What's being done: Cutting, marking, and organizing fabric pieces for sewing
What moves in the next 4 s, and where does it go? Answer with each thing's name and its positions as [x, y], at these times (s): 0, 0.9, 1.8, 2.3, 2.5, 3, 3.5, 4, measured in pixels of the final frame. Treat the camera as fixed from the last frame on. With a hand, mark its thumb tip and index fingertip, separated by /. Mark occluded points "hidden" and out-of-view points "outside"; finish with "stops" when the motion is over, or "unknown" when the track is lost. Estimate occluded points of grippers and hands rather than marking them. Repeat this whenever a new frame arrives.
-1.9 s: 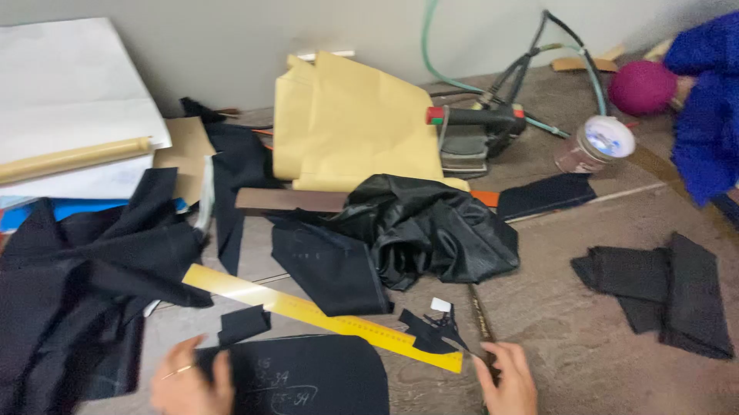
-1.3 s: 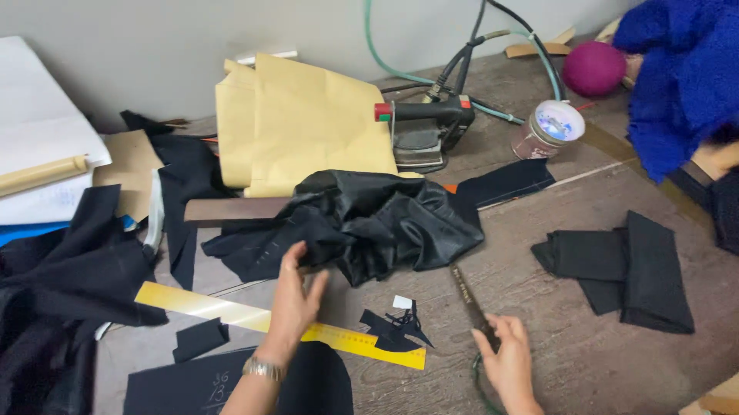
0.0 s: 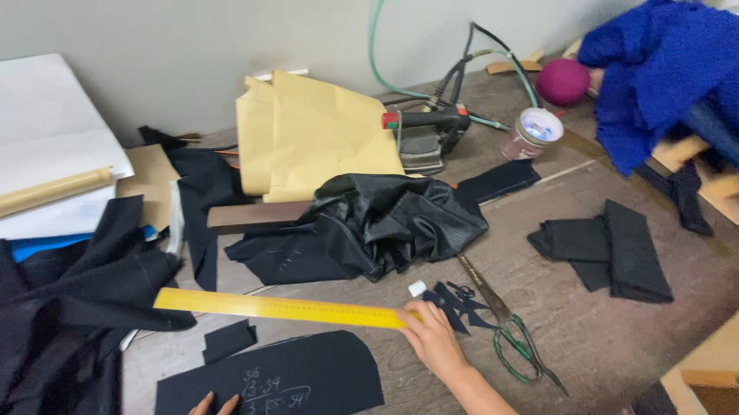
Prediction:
green-handled tailor's scissors: [506, 320] [503, 314] [545, 294] stops
yellow ruler: [289, 310] [304, 291] stops
jagged dark fabric scraps: [457, 305] [445, 286] stops
folded dark grey fabric: [635, 252] [635, 252] [644, 250] [667, 262] [661, 265] stops
left hand: [249, 412]/[241, 386] [426, 353]/[399, 318] unknown
right hand: [402, 330]/[396, 314] [493, 311]/[497, 292] [621, 287]/[636, 258] [719, 288]/[721, 306] [710, 304]/[699, 305] outside outside outside

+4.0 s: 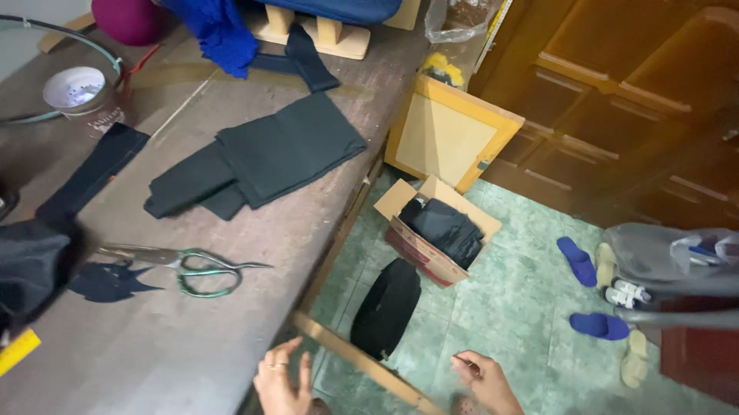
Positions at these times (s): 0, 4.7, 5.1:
cardboard box of dark fabric: [436, 231] [403, 230] [418, 214]
wooden cabinet door with carved grain: [367, 364] hidden [372, 297]
right hand: [455, 361]/[450, 364] [351, 223]/[339, 219] [382, 212]/[371, 205]

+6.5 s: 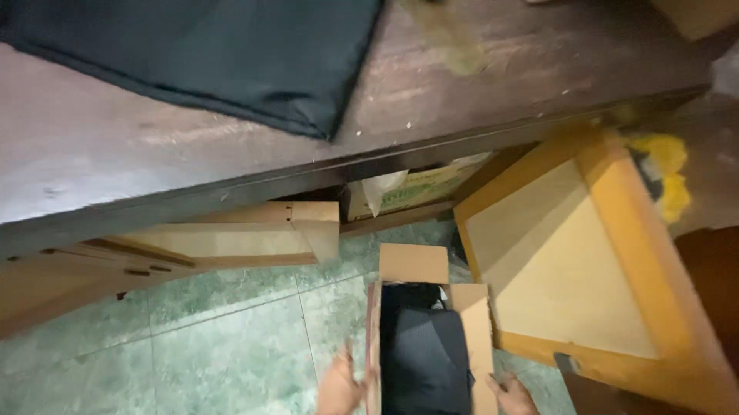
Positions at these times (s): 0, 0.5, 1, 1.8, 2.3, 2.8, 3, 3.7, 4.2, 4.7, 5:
cardboard box of dark fabric: [425, 352] [392, 338] [242, 332] [224, 324] [224, 324] [224, 324] [224, 324] [224, 324] [224, 324] [224, 324] [221, 333]
wooden cabinet door with carved grain: [225, 240] [225, 240] [225, 240] [217, 201] [221, 186] [222, 185] [220, 195] [222, 189] [211, 247] [215, 259] [215, 259]
wooden cabinet door with metal lock: [572, 259] [572, 259] [572, 259] [572, 259] [572, 259] [572, 259] [572, 259] [572, 259] [572, 259] [572, 259] [586, 255]
left hand: [376, 369]/[346, 339] [338, 376]/[335, 371] [195, 301]/[197, 301] [245, 249]/[250, 231] [240, 250]/[248, 233] [239, 249]/[247, 233] [238, 248]/[246, 232] [237, 250]/[247, 237] [240, 249]/[249, 238] [356, 350]/[369, 343] [344, 336]/[343, 330]
right hand: [484, 374]/[490, 379] [422, 382]/[435, 392] unknown

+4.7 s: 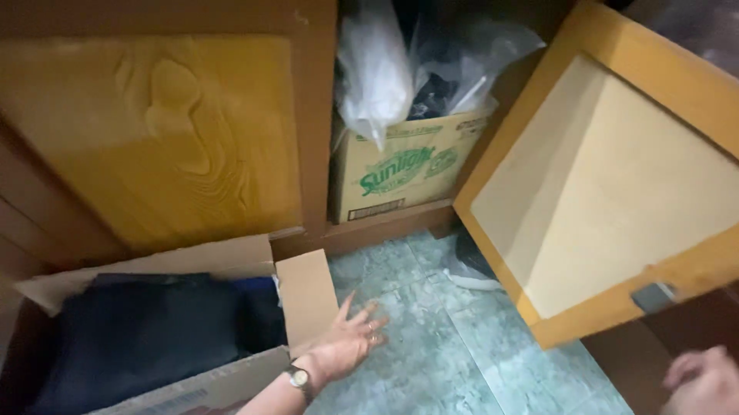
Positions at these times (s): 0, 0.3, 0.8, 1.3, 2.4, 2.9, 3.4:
cardboard box of dark fabric: [162, 340] [168, 346] [158, 340] [164, 339] [174, 336] [184, 341] [179, 328]
wooden cabinet door with metal lock: [600, 184] [609, 186] [504, 171] [450, 117] [434, 115] stops
left hand: [364, 344]/[381, 336] [345, 340]/[343, 336] [301, 326]/[274, 335] [305, 325]/[276, 335] [41, 343]/[25, 380] outside/[131, 349] [160, 370]/[145, 316]
right hand: [692, 355]/[669, 355] [732, 287]/[690, 278] [488, 254]/[473, 255] [359, 156]/[347, 168] [251, 310]/[251, 304] [241, 338]/[238, 341] [266, 252]/[260, 239]

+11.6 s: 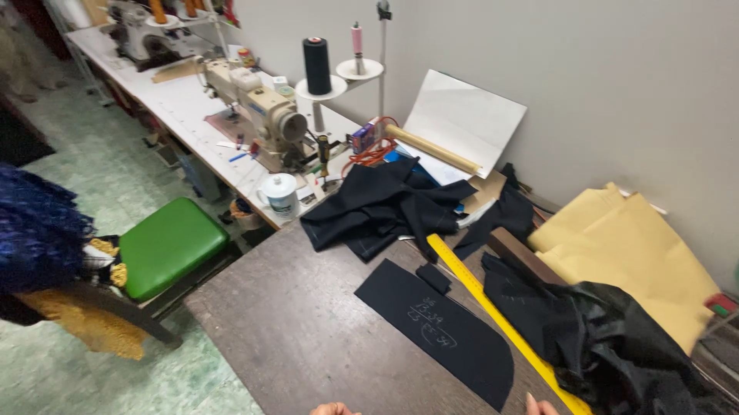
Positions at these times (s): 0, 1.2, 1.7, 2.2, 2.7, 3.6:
curved black fabric piece with chalk numbers: [439, 326] [439, 326] [439, 326] [439, 326] [430, 320] [433, 359]

